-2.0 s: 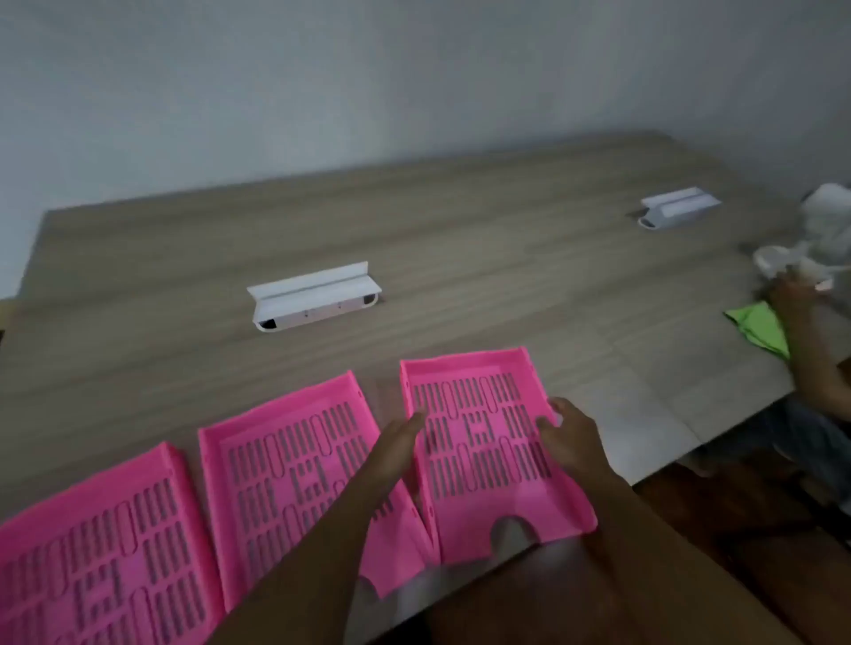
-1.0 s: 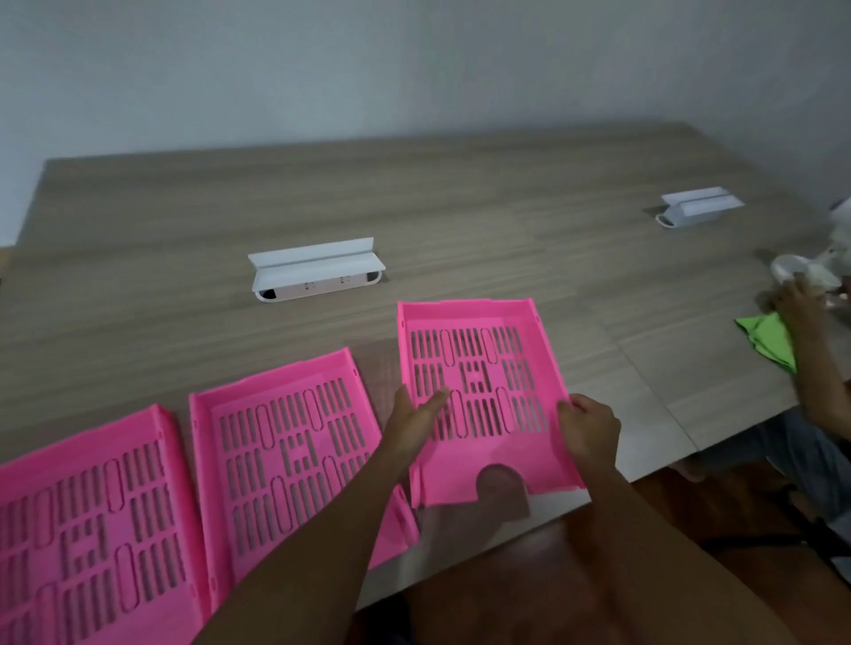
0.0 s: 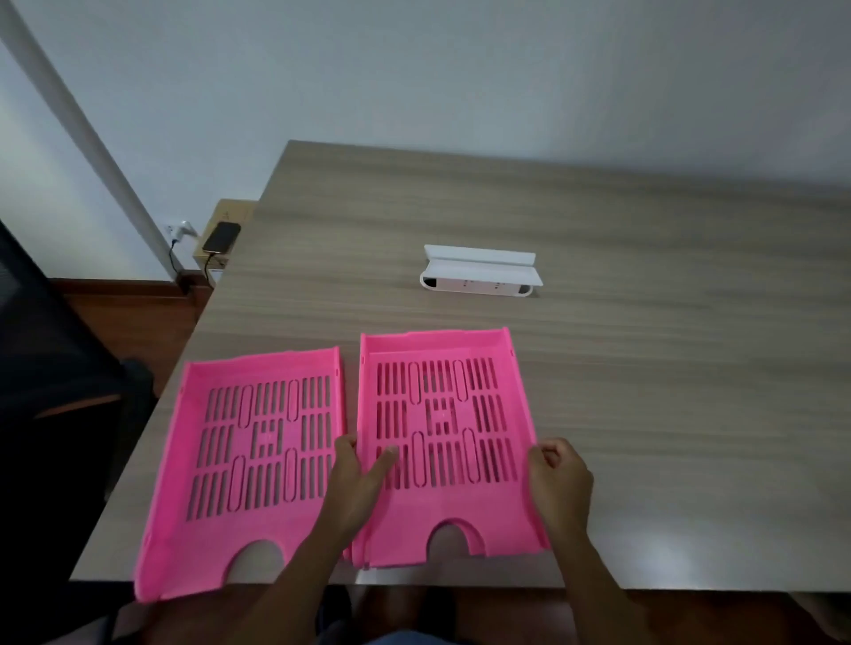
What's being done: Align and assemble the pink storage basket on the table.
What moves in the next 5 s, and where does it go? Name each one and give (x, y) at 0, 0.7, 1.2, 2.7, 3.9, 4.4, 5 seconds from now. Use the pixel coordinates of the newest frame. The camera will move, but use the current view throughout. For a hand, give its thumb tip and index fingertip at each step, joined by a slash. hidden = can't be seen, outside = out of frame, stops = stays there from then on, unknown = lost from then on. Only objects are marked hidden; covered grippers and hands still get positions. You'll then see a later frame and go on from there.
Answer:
left hand: (397, 443)/(371, 432) (396, 439)/(365, 417) (396, 448)/(363, 417) (186, 468)/(185, 455) (155, 467)/(159, 449) (314, 419)/(320, 399) (381, 440)/(366, 403)
right hand: (539, 453)/(529, 455) (533, 446)/(522, 449) (529, 442)/(526, 433) (313, 446)/(356, 409) (303, 455)/(329, 412) (418, 408)/(429, 381) (526, 435)/(514, 426)

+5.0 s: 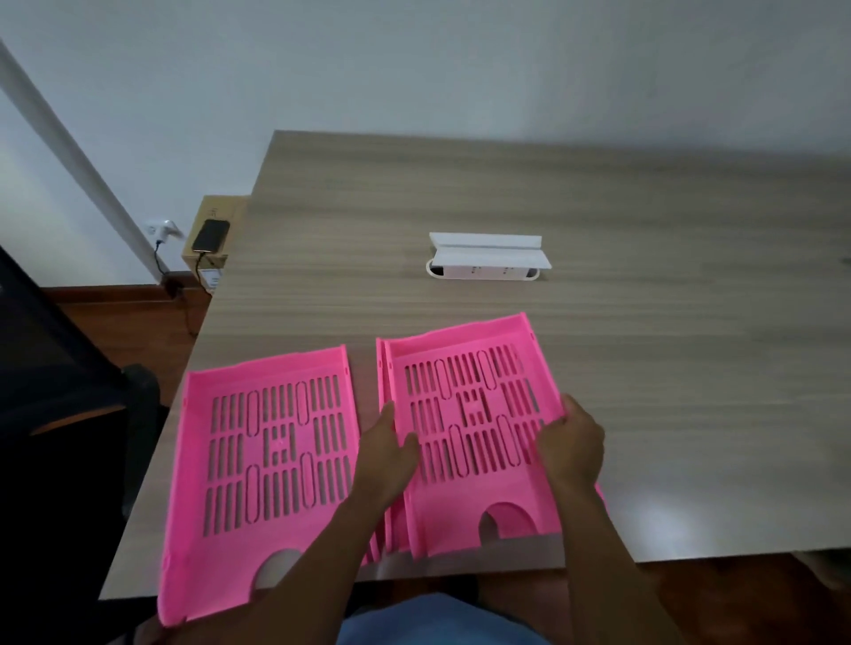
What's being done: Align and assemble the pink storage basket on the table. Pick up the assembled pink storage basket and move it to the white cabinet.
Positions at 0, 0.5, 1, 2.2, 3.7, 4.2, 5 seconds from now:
pink plastic slotted tray: (476, 423) (455, 413) (459, 416) (449, 421) hidden hidden hidden
pink plastic slotted tray: (277, 459) (277, 459) (277, 459) (273, 461) (469, 405) (465, 405) (461, 399)
left hand: (415, 434)/(394, 397) (390, 418)/(373, 384) (387, 426)/(379, 401) (173, 483)/(171, 474) (425, 417)/(397, 395) (423, 414)/(394, 394) (406, 399)/(383, 390)
right hand: (557, 418)/(544, 410) (543, 419)/(528, 406) (547, 423)/(535, 409) (314, 455)/(354, 412) (556, 387)/(550, 359) (554, 392)/(546, 364) (539, 392)/(522, 399)

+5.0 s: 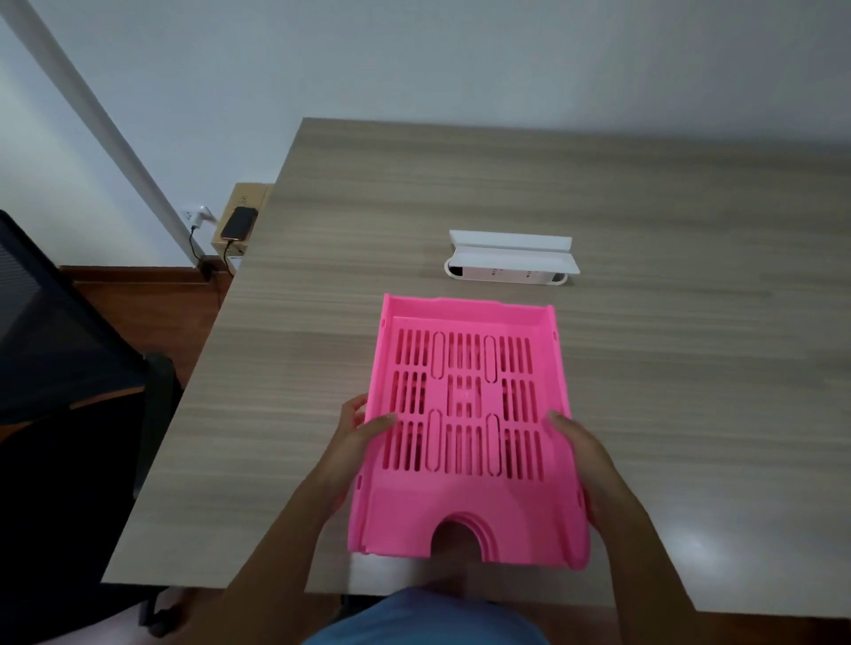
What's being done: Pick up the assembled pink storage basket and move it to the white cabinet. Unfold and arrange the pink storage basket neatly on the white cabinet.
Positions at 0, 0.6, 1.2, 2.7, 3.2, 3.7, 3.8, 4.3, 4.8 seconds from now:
pink plastic slotted tray: (464, 415) (425, 436) (197, 614) hidden hidden hidden hidden hidden hidden
left hand: (400, 416)/(381, 401) (376, 477)/(365, 460) outside unknown
right hand: (548, 418)/(530, 422) (498, 413)/(480, 419) (280, 541)/(270, 558) unknown

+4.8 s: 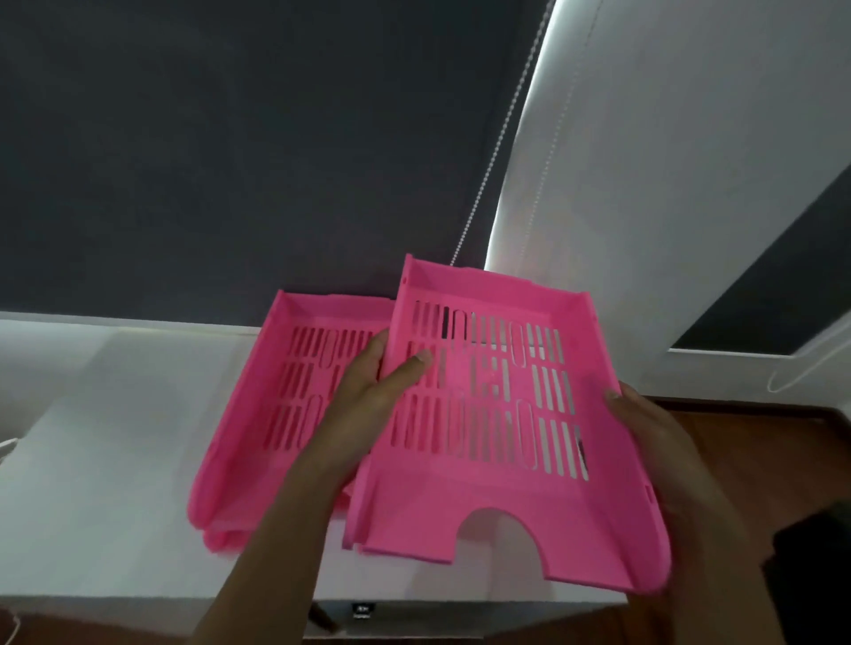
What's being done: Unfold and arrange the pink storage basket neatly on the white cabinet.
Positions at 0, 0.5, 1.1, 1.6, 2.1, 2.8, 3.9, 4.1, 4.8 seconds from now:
pink plastic slotted tray: (312, 406) (312, 406) (312, 406) (312, 406) (312, 406) (355, 407) (137, 433) (134, 437) (155, 441)
pink plastic slotted tray: (489, 402) (568, 428) (534, 436) (521, 427) (512, 425) stops
left hand: (426, 351)/(423, 327) (533, 381)/(477, 354) (511, 398)/(459, 364) (502, 398)/(456, 367) (479, 353)/(449, 315) (248, 338)/(276, 362) outside/(1, 372) (6, 384)/(8, 388) (71, 394)/(48, 386)
right hand: (607, 390)/(583, 382) (658, 417)/(638, 402) (610, 423)/(596, 407) (598, 405)/(590, 386) (553, 368)/(551, 351) (442, 359)/(456, 350) (176, 407)/(193, 366) (159, 407)/(190, 365) (157, 410)/(214, 367)

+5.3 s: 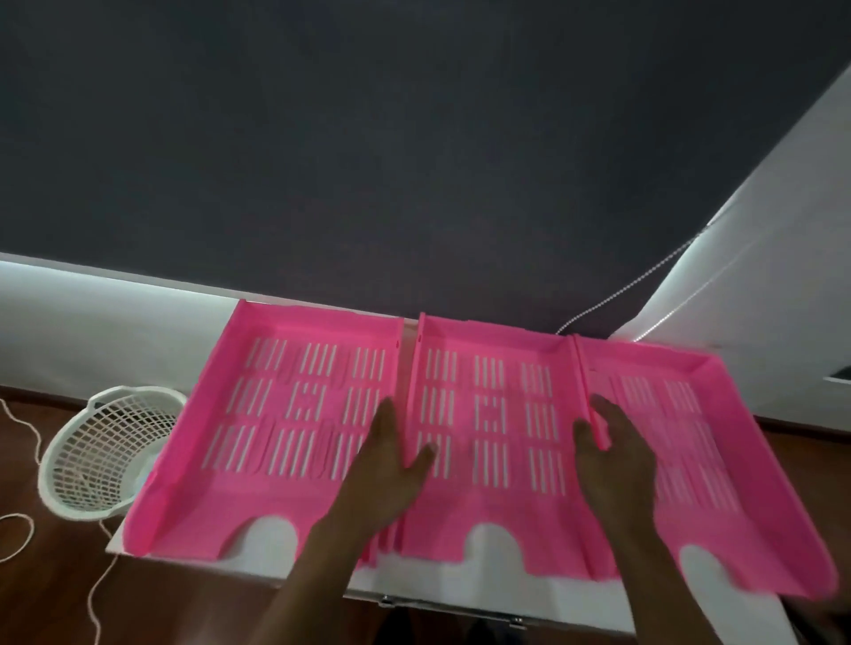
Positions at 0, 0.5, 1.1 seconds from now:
left hand: (433, 440)/(392, 389) (412, 437)/(406, 378) (427, 435)/(411, 381)
right hand: (577, 422)/(591, 393) (594, 464)/(608, 429) (600, 457)/(614, 426)

